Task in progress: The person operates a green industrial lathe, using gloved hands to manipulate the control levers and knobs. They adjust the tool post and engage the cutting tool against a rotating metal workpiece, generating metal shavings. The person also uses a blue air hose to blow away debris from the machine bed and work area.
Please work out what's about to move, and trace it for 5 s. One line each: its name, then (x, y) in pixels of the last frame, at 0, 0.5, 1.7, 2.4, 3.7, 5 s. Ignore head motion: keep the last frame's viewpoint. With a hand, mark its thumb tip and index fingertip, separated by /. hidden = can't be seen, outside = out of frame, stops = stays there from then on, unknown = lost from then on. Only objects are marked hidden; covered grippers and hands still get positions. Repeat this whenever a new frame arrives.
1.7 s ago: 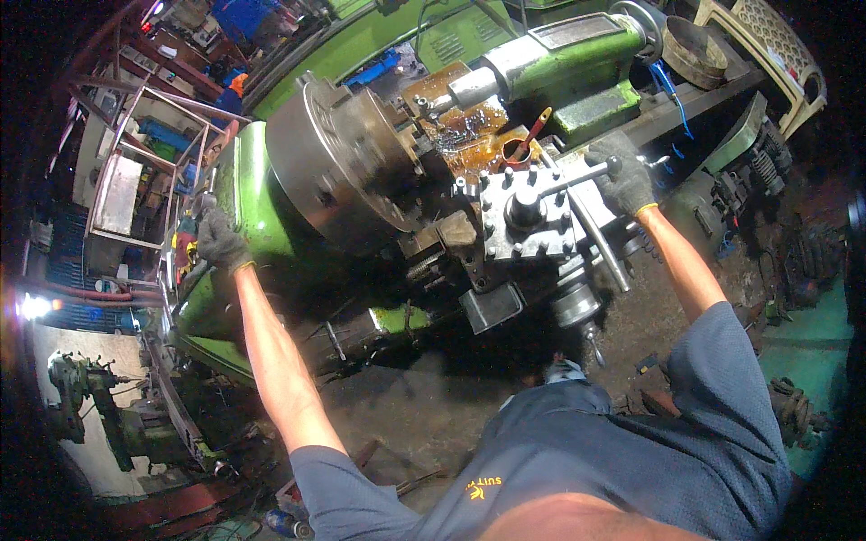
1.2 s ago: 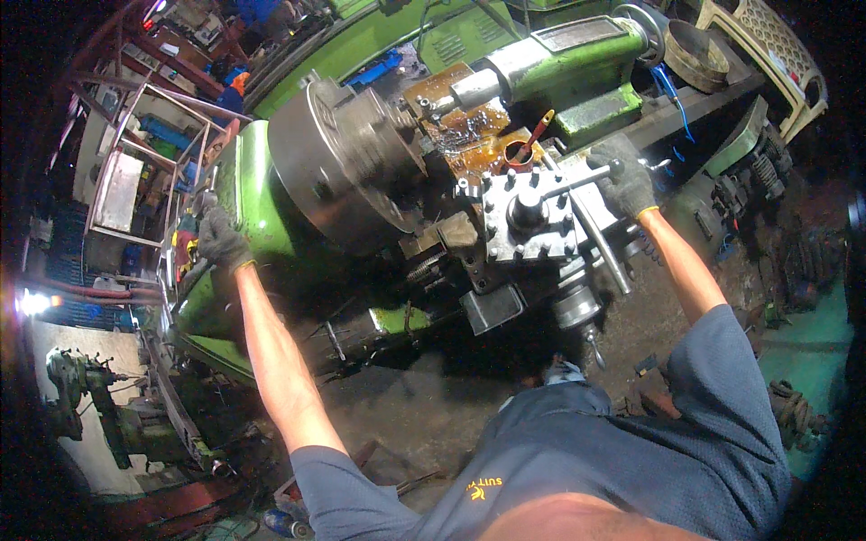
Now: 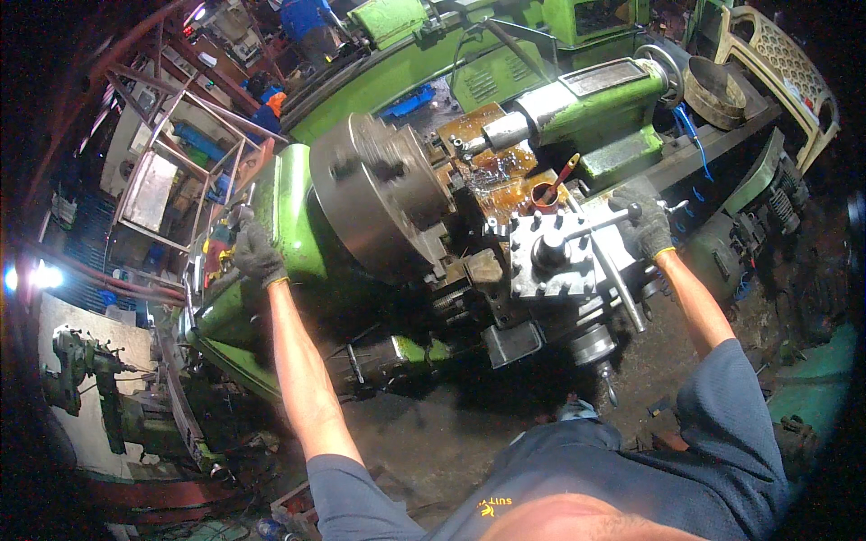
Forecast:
thin bent metal control lever: (428, 354) (428, 354) (428, 354) (427, 353) (425, 352) (436, 370)
left hand: (251, 227)/(252, 223) (247, 226)/(252, 223) (323, 305)/(300, 298) (418, 358)/(433, 359) (431, 358)/(431, 363) (457, 381)/(451, 379)

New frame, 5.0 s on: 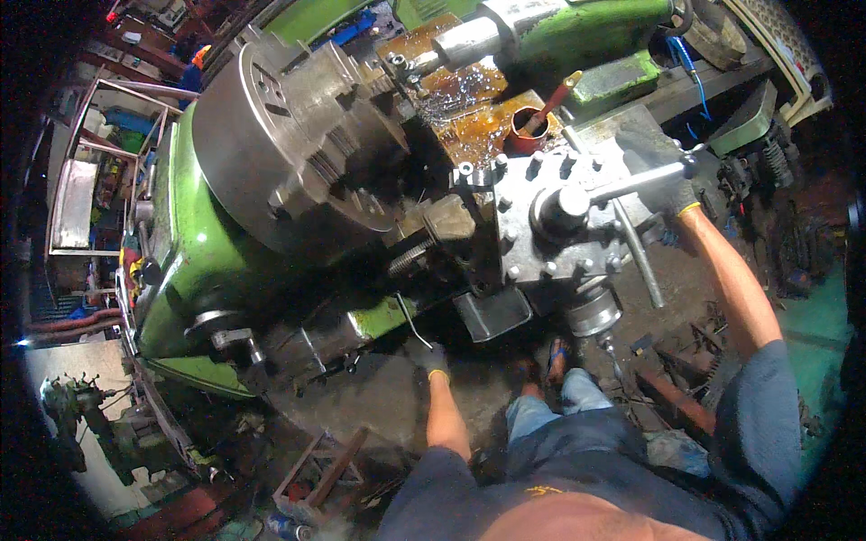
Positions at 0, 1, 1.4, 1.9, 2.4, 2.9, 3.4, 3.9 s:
left hand: (433, 335)/(427, 334) (453, 337)/(455, 335) (559, 145)/(528, 143) (518, 142)/(516, 164) (534, 150)/(523, 121) (568, 147)/(575, 136) (576, 156)/(586, 144) (576, 160)/(586, 147)
right hand: (638, 158)/(632, 142) (626, 156)/(622, 137) (609, 159)/(605, 135) (614, 162)/(609, 134) (618, 160)/(613, 137) (628, 158)/(626, 132) (637, 157)/(635, 132) (637, 157)/(633, 135)

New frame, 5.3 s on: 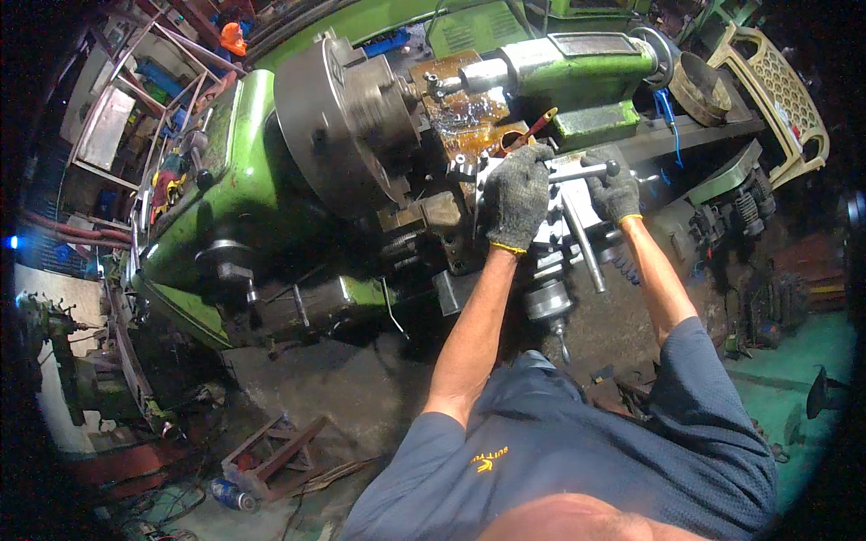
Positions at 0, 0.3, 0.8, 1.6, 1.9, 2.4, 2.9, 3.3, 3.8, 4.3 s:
left hand: (534, 167)/(545, 157) (535, 166)/(546, 157) (552, 163)/(557, 154) (534, 168)/(544, 159) stops

